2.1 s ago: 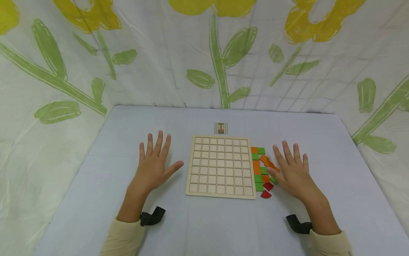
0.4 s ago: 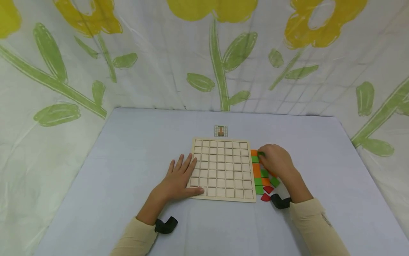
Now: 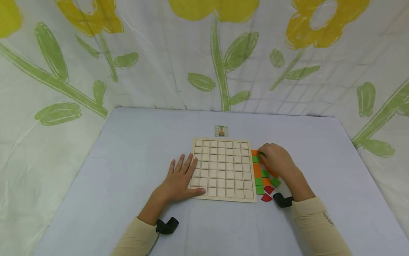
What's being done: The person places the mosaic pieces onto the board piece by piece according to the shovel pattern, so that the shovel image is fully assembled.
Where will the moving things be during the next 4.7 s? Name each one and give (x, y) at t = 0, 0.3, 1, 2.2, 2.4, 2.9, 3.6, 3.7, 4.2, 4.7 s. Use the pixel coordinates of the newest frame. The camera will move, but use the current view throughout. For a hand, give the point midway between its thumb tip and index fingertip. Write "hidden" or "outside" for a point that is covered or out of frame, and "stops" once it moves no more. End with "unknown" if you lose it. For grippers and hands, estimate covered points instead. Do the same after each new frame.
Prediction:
green square tile: (261, 154) (260, 153) (248, 148) (227, 147) (226, 147) (219, 146) (215, 145) stops
right hand: (257, 155) (257, 153) (244, 150) (224, 149) (222, 148) (216, 148) (212, 147) (211, 146) (211, 146) (229, 160)

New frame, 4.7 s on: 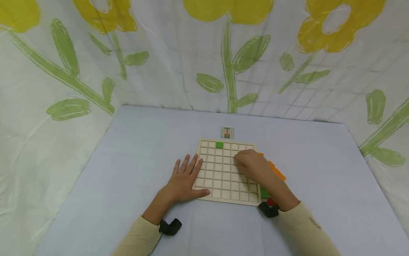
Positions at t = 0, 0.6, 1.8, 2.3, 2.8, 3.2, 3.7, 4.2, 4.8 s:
green square tile: (261, 162) (261, 162) (261, 162) (261, 161) (259, 158) (255, 156) (249, 153) (244, 150) (239, 149)
right hand: (235, 162) (264, 166) (259, 165) (257, 163) (255, 159) (250, 157) (244, 155) (240, 153) (235, 151)

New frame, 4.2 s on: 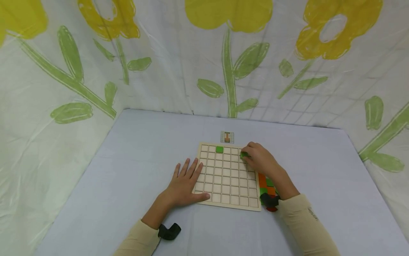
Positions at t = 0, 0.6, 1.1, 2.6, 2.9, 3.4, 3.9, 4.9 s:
green square tile: (244, 154) (239, 153) (235, 151) (228, 149) stops
right hand: (239, 156) (235, 155) (231, 153) (223, 152) (223, 152) (229, 165) (260, 188) (264, 200)

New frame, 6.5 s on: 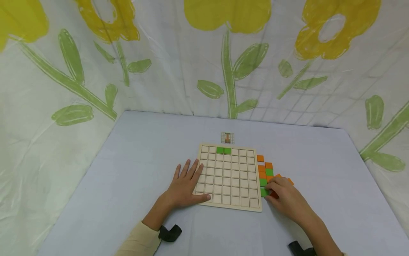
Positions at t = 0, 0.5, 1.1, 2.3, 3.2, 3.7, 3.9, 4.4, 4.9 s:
green square tile: (265, 193) (264, 192) (264, 192) (264, 192) (264, 192) (264, 192) (264, 191) (259, 176) (252, 167)
right hand: (263, 196) (263, 196) (263, 196) (263, 195) (262, 195) (263, 195) (263, 194) (257, 179) (250, 170)

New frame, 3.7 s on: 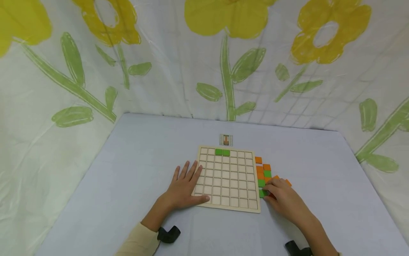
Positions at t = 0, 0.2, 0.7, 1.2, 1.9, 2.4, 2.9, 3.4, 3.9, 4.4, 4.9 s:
green square tile: (263, 193) (263, 192) (257, 177) (250, 168) (241, 160) (237, 155) stops
right hand: (261, 196) (261, 195) (255, 180) (248, 171) (238, 162) (234, 157) (233, 155) (231, 156) (232, 158) (257, 161) (258, 163)

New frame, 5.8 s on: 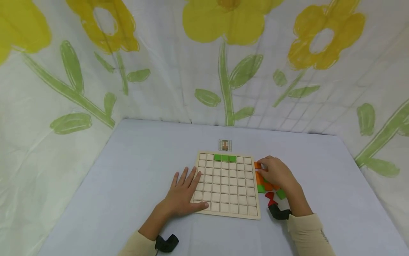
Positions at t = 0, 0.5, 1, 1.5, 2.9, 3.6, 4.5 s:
orange square tile: (258, 165) (258, 165) (258, 165) (257, 165) (250, 163) (239, 162) (227, 165)
right hand: (255, 167) (255, 167) (255, 167) (255, 167) (246, 164) (233, 166) (222, 168)

